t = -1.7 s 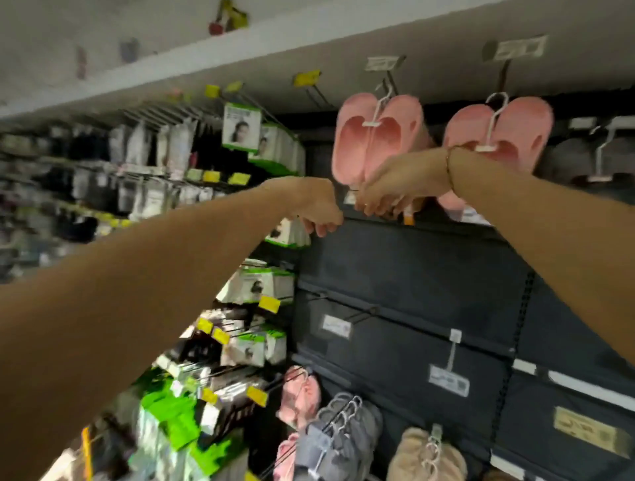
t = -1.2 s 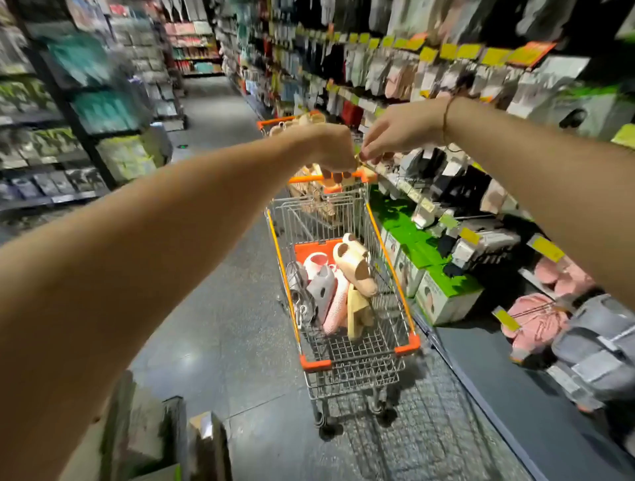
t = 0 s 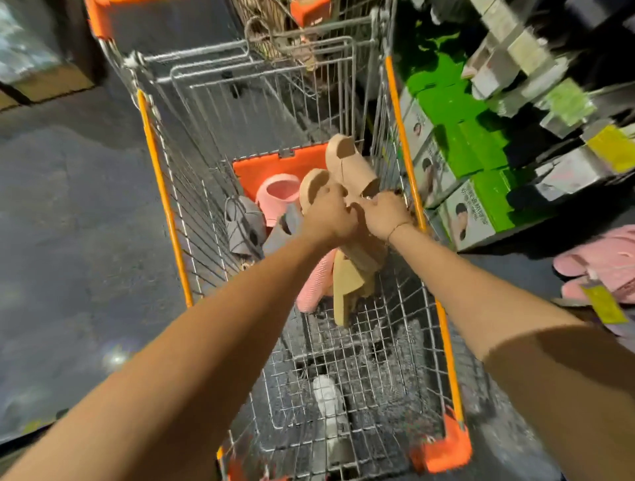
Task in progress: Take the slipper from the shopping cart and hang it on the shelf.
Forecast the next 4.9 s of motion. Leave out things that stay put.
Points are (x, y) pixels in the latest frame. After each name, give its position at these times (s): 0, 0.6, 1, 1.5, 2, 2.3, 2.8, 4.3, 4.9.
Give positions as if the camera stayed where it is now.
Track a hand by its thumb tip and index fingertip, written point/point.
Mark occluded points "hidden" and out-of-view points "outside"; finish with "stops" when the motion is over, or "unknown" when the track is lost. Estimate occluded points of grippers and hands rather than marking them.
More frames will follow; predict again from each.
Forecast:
beige slipper pair: (352, 203) (342, 210) (342, 216) (344, 220) (339, 223) (336, 218) (366, 271) hidden hidden
left hand: (354, 203)/(345, 197) (330, 191)/(322, 186) (341, 199)/(329, 184) (316, 180)/(319, 193) (327, 198)/(330, 207) (314, 186)/(323, 194) (353, 95)/(355, 141) unknown
right hand: (362, 196)/(367, 211) (349, 183)/(352, 180) (333, 160)/(329, 160) (350, 175)/(343, 170) (329, 174)/(329, 177) (341, 168)/(346, 176) (406, 141)/(412, 192) unknown

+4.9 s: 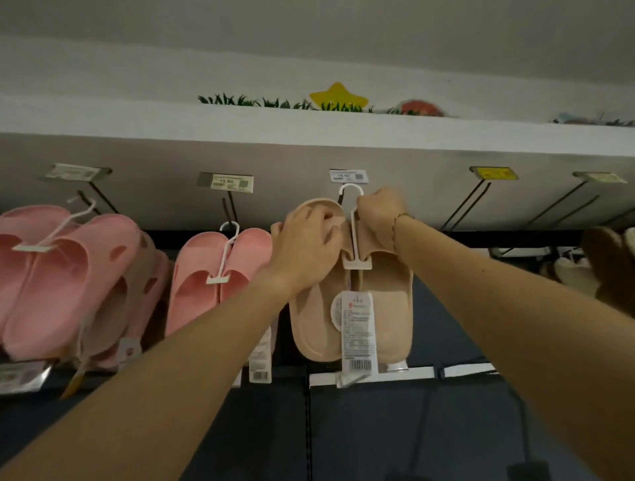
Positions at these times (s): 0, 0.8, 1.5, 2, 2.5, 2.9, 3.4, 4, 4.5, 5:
beige slipper pair: (352, 288) (336, 299) (331, 309) stops
left hand: (334, 224)/(335, 215) (329, 278)/(325, 261) (312, 332)/(299, 338) unknown
right hand: (364, 200)/(359, 211) (343, 255)/(342, 259) (343, 316)/(346, 318) unknown

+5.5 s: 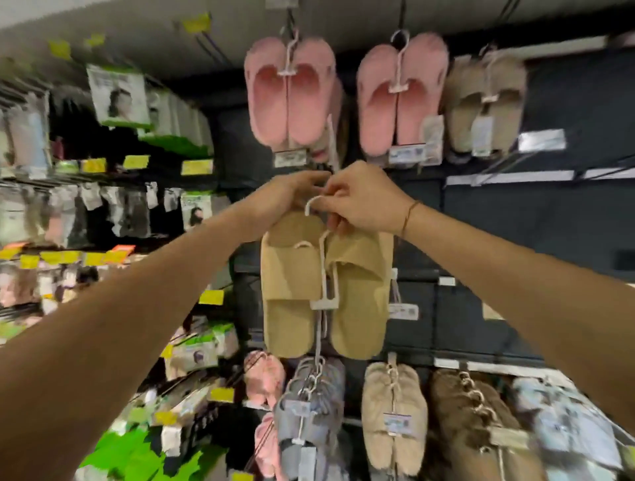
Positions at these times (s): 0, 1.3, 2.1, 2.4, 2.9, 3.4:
yellow slipper pair: (325, 283) outside (588, 134) (548, 85) (525, 62) (497, 97)
left hand: (315, 189)/(335, 192) outside (615, 1)/(613, 14) outside outside (492, 27)/(494, 29)
right hand: (312, 202)/(328, 215) outside (627, 22)/(631, 35) outside/(562, 5) outside (516, 32)/(516, 46)

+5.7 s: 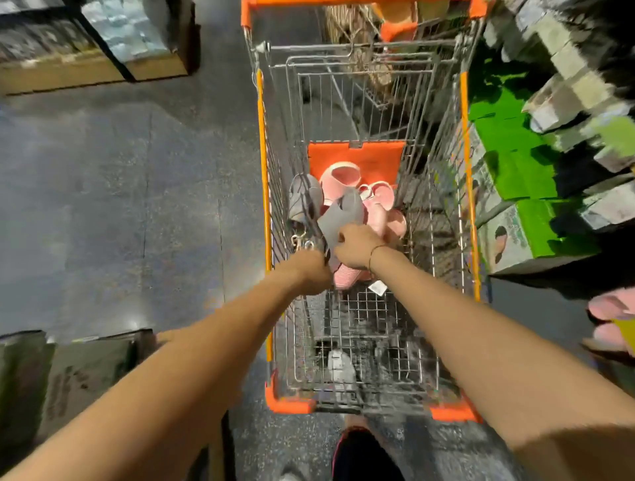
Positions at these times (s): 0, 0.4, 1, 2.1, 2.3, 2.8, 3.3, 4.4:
gray slipper pair: (325, 213) (325, 213) (326, 214) (323, 234) (319, 240) (319, 245) (321, 248) (458, 238)
left hand: (325, 265)/(319, 275) (320, 255)/(323, 254) (315, 241)/(324, 241) (320, 237)/(320, 239) (324, 240)/(323, 241) (303, 221)/(302, 216) (310, 202)/(308, 204) outside
right hand: (341, 248)/(346, 252) (316, 233)/(317, 226) (332, 232)/(331, 208) (335, 266)/(328, 236) (318, 265)/(326, 240) (330, 223)/(332, 236) (329, 221)/(332, 236) outside

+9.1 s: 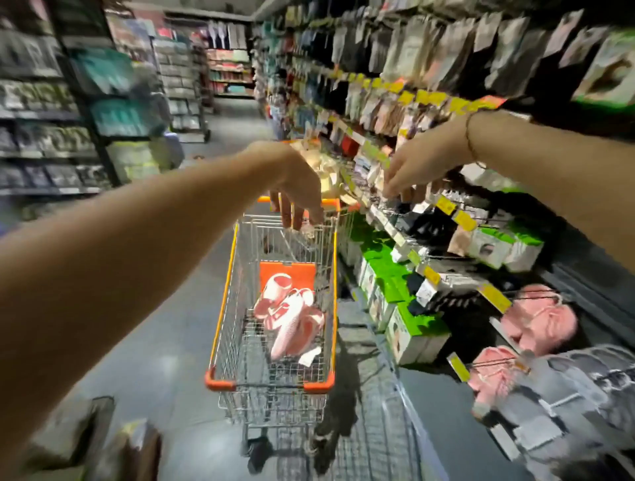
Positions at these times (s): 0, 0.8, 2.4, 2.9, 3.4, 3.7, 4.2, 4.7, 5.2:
pink slipper pair with side holes: (278, 298) (278, 298) (282, 297) (271, 304) (266, 307) (277, 295) (295, 237) (382, 84) hidden
left hand: (315, 225)/(306, 229) (277, 287)/(276, 290) (280, 272)/(280, 274) (272, 274)/(275, 275) (271, 275)/(274, 277) (277, 273)/(281, 274) (301, 197)/(301, 194) (437, 8)/outside unknown
right hand: (385, 205)/(393, 205) (296, 287)/(298, 290) (301, 313)/(302, 302) (287, 303)/(288, 303) (290, 305)/(291, 303) (289, 271)/(291, 273) (306, 214)/(307, 218) (436, 15)/(430, 48) unknown

